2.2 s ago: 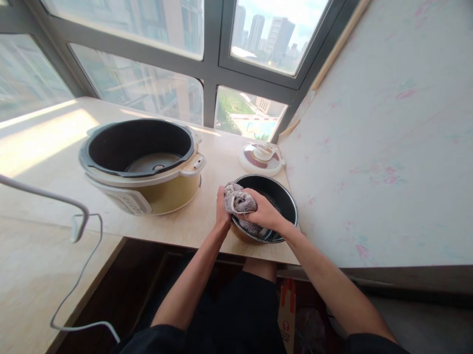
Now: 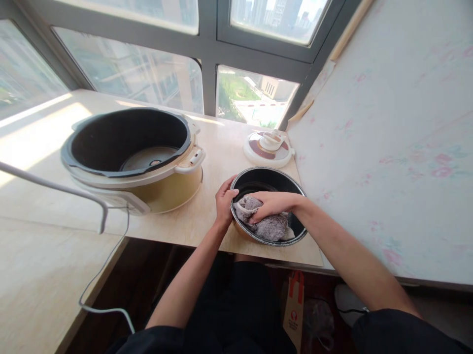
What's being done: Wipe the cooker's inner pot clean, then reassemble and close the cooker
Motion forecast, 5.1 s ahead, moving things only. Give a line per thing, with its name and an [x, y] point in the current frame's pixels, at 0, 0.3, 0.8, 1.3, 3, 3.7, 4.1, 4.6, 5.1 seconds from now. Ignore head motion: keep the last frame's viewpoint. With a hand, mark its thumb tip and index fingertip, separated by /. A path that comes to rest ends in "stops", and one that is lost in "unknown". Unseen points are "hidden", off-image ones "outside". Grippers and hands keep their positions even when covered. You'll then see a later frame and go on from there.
gray-purple cleaning cloth: [265, 219] [273, 224] [263, 174] [253, 179] [252, 209] [245, 195] [256, 223] [254, 199] [241, 174]
left hand: [237, 191]/[239, 178] [237, 192]/[241, 178] [237, 195]/[243, 179] [238, 192]/[241, 179] [235, 192]/[232, 179] [229, 185]/[234, 178] [230, 186]/[233, 201] [220, 185]/[230, 183] [230, 189]/[233, 184]
right hand: [252, 222]/[242, 213] [282, 224]/[272, 223] [249, 194]/[243, 202] [243, 205]/[242, 208] [239, 189]/[239, 195] [242, 181]/[239, 184] [264, 231]/[254, 226] [257, 205]/[248, 186] [243, 179]/[239, 162]

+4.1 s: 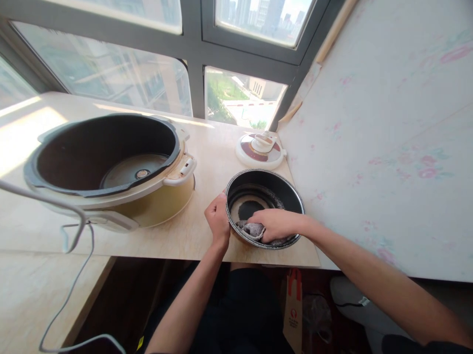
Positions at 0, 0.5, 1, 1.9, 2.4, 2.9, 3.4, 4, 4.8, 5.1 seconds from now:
copper-colored inner pot with black lining: [264, 208] [265, 210] [265, 211] [261, 208] [270, 213] [269, 219] stops
gray-purple cleaning cloth: [253, 230] [250, 207] [236, 180] [292, 222] [245, 225] [242, 210] [263, 231] [246, 214] [282, 210] [341, 223]
left hand: [225, 194]/[229, 210] [214, 194]/[225, 190] [225, 197]/[228, 192] [232, 203]/[228, 192] [229, 197]/[234, 196] [218, 195]/[233, 196] [237, 202]/[235, 192] [235, 201]/[236, 190] [234, 201]/[234, 190] [241, 215]/[238, 198]
right hand: [262, 238]/[251, 233] [254, 213]/[244, 193] [237, 186]/[233, 168] [292, 225]/[286, 202] [240, 226]/[237, 212] [240, 211]/[235, 198] [282, 233]/[257, 228] [243, 205]/[246, 201] [297, 216]/[289, 200] [354, 236]/[369, 225]

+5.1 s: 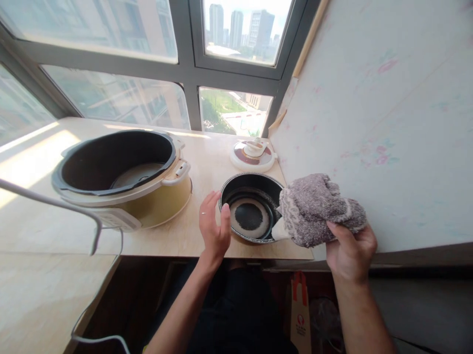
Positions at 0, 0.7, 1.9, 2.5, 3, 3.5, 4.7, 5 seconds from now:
copper-colored inner pot with black lining: [252, 208] [252, 202] [235, 208] [235, 211] [237, 214] [241, 216] [246, 212] [245, 210]
gray-purple cleaning cloth: [316, 209] [327, 258] [288, 207] [291, 224] [292, 224] [295, 204] [293, 210] [292, 217]
left hand: [229, 208]/[226, 194] [261, 223]/[260, 230] [206, 211]/[210, 221] [204, 214]/[208, 223] [204, 215]/[207, 227] [219, 217]/[204, 235] [225, 211]/[208, 225] [224, 210]/[211, 222]
right hand: [325, 219]/[339, 209] [338, 266]/[345, 253] [289, 197]/[293, 189] [291, 228]/[307, 223] [286, 230]/[309, 224] [298, 206]/[297, 204] [293, 214]/[296, 210] [293, 221]/[296, 217]

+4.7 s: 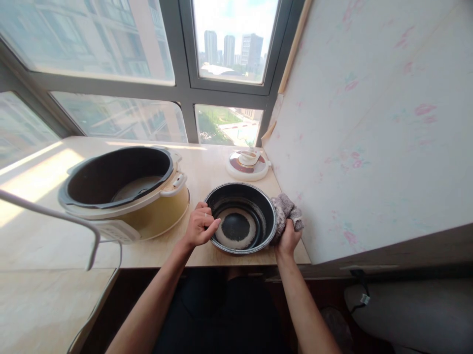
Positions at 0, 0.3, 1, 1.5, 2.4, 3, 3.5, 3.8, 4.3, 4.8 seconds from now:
copper-colored inner pot with black lining: [240, 218] [240, 217] [239, 218] [236, 214] [234, 211] [228, 213] [232, 224] [237, 221] [229, 221] [231, 226]
gray-purple cleaning cloth: [286, 214] [286, 221] [277, 247] [278, 202] [267, 255] [271, 225] [278, 215] [220, 267] [271, 220] [273, 206]
left hand: [220, 219]/[204, 233] [219, 218]/[207, 230] [269, 241]/[265, 240] [234, 230]/[224, 248] [260, 241]/[250, 240] [244, 226]/[239, 228] [216, 217]/[214, 224] [214, 221]/[213, 228] [205, 218]/[202, 229] [202, 231]/[202, 237]
right hand: [286, 218]/[289, 214] [286, 225]/[290, 221] [278, 250]/[283, 244] [282, 206]/[284, 203] [266, 258]/[276, 252] [277, 229]/[284, 222] [283, 216]/[291, 207] [229, 280]/[240, 259] [279, 215]/[281, 205] [272, 197]/[270, 197]

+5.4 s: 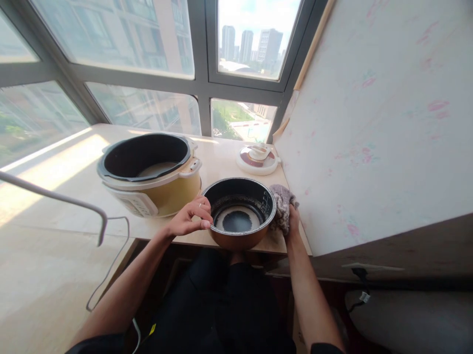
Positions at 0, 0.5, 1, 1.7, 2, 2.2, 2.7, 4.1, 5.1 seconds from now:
copper-colored inner pot with black lining: [239, 212] [239, 211] [243, 211] [240, 201] [246, 201] [257, 195] [250, 190] [259, 185] [245, 207]
gray-purple cleaning cloth: [282, 206] [277, 194] [272, 182] [282, 216] [279, 226] [246, 235] [302, 191] [275, 229] [257, 196]
left hand: [213, 227]/[213, 230] [216, 229]/[216, 232] [225, 234]/[223, 234] [225, 197]/[222, 207] [226, 176]/[221, 192] [226, 179]/[226, 183] [213, 178]/[215, 179] [208, 172]/[212, 194] [236, 220]/[230, 217]

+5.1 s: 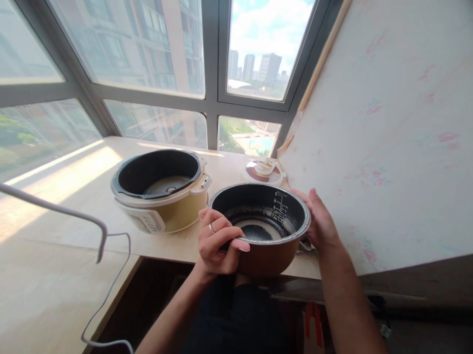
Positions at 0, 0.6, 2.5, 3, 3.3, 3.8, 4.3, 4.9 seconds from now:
copper-colored inner pot with black lining: [259, 228] [261, 226] [160, 171] [161, 176] [161, 177] [158, 176] [157, 177] [186, 180]
gold and white electric cooker body: [160, 190] [160, 190] [160, 190] [160, 190] [160, 190] [160, 190] [157, 198] [185, 201]
left hand: [254, 245]/[246, 240] [224, 273]/[202, 194] [121, 168]/[126, 155] [127, 180]/[125, 163] [126, 179]/[122, 160] [123, 178]/[121, 164] [123, 179]/[118, 167] [157, 185]/[146, 174]
right hand: [307, 190]/[286, 191] [311, 222]/[315, 187] [186, 163]/[195, 144] [189, 173]/[186, 162] [193, 176]/[190, 163] [186, 170]/[190, 158] [195, 171]/[206, 171] [225, 169]/[239, 169]

